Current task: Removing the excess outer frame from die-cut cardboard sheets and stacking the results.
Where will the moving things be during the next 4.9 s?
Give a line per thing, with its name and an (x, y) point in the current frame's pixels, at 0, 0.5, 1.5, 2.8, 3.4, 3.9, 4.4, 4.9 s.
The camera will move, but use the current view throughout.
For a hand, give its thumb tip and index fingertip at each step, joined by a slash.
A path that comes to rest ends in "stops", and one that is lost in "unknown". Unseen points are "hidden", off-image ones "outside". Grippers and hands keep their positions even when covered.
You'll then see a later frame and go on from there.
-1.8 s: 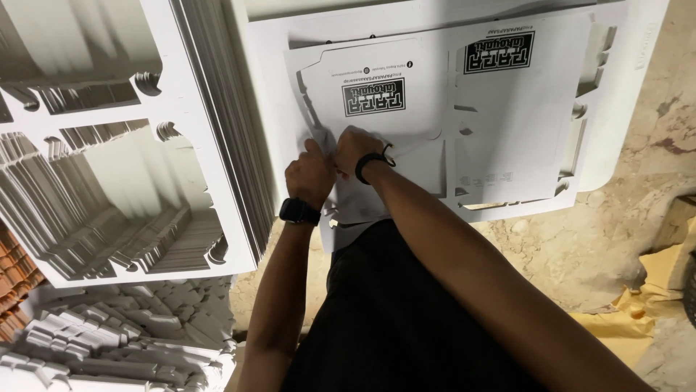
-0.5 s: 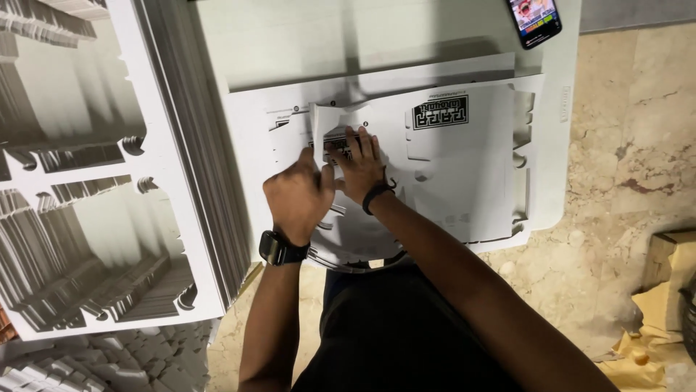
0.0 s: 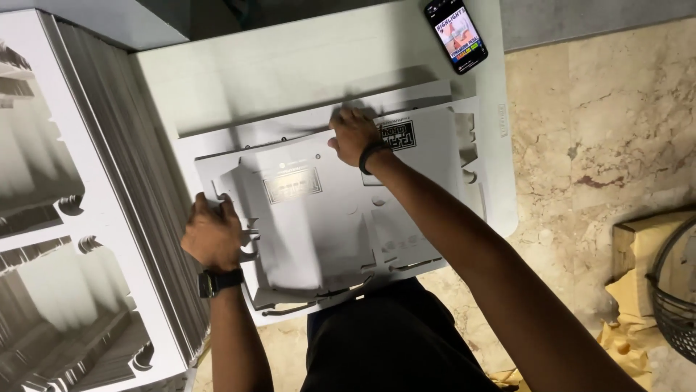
white cardboard outer frame: (355, 207) (361, 208) (369, 212) (365, 212) (359, 204) (366, 203) (358, 208) (376, 207)
left hand: (227, 201)/(208, 199) (362, 183)/(317, 145) (346, 189)/(329, 148) (359, 212)/(311, 172) (354, 210)/(310, 172) (367, 227)/(319, 180) (359, 230)/(319, 180) (291, 241)/(273, 211)
right hand: (330, 142)/(335, 128) (332, 146)/(331, 136) (362, 187)/(359, 169) (356, 204)/(363, 203) (355, 212)/(363, 213) (355, 200)/(365, 202) (354, 219)/(373, 224) (365, 214)/(379, 216)

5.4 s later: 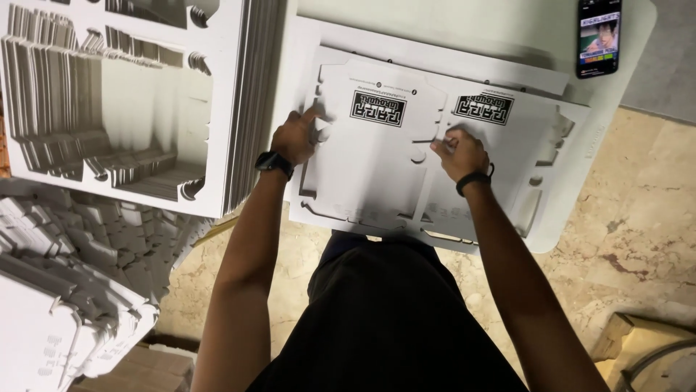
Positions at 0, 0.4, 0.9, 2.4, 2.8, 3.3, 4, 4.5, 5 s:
white cardboard outer frame: (435, 150) (431, 159) (426, 176) (471, 189) (478, 233) (433, 334) outside (6, 141) outside
left hand: (314, 146)/(323, 116) (311, 147)/(319, 118) (304, 205)/(315, 169) (381, 277)/(403, 246) (338, 350)/(359, 307) outside outside outside outside
right hand: (434, 146)/(448, 141) (417, 206)/(419, 194) (369, 208)/(363, 182) (525, 233)/(534, 212) (563, 267)/(581, 246) (597, 323)/(620, 300) (629, 237)/(693, 236) outside outside

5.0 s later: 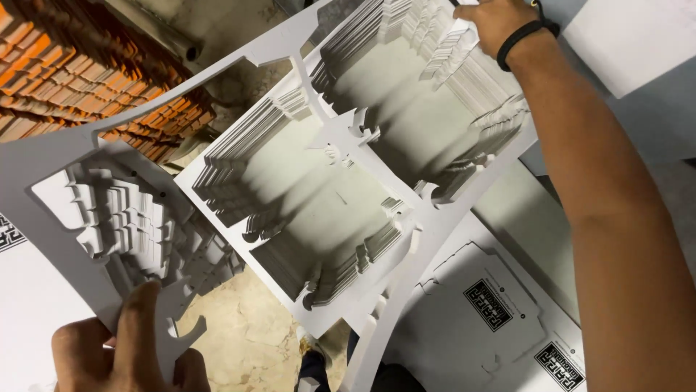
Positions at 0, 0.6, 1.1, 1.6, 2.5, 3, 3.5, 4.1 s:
white cardboard outer frame: (346, 137) (346, 139) (347, 141) (371, 132) (368, 130) (362, 130) (373, 132) (372, 133)
left hand: (163, 368)/(157, 287) (195, 328)/(172, 249) (215, 280)/(186, 231) (267, 246)/(234, 217) (260, 245)/(235, 219) (255, 251)/(232, 217) (266, 248)/(241, 219) (265, 253)/(237, 221)
right hand: (489, 35)/(458, 13) (489, 39)/(452, 29) (477, 58)/(450, 29) (479, 53)/(458, 21) (482, 56)/(457, 21) (442, 76)/(396, 33) (358, 165)/(334, 135) (362, 167)/(338, 131)

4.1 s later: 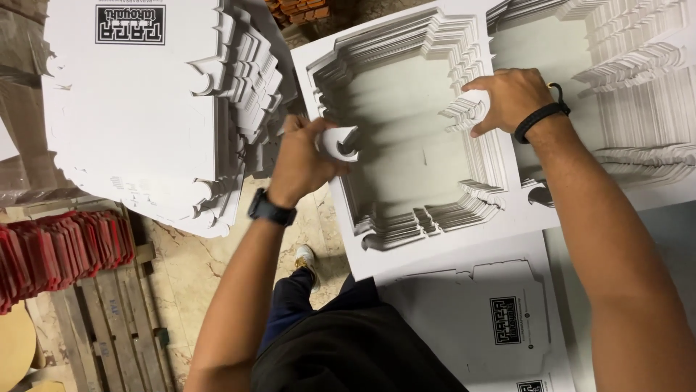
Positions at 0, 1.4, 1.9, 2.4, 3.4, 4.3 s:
white cardboard outer frame: (492, 109) (476, 121) stops
white die-cut box blank with logo: (459, 324) (459, 324) (478, 329) (483, 323) (494, 371) (447, 353)
white cardboard sheet with two logos: (500, 381) (500, 381) (500, 381) (500, 381) outside (484, 342)
left hand: (349, 172)/(337, 129) (408, 328)/(393, 316) (403, 326)/(400, 323) (404, 334)/(401, 325) (442, 358)/(426, 345) (402, 358)/(401, 352)
right hand: (472, 138)/(468, 89) outside outside outside outside outside/(467, 389)

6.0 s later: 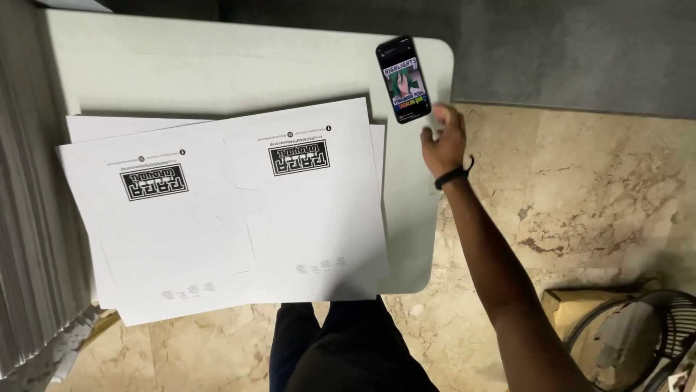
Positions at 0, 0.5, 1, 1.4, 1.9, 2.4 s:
black smartphone: (403, 79) (403, 73) (375, 137) outside outside outside
right hand: (427, 130)/(438, 109) (392, 110)/(423, 67) (373, 179)/(403, 120) outside/(248, 386) outside outside/(243, 388)

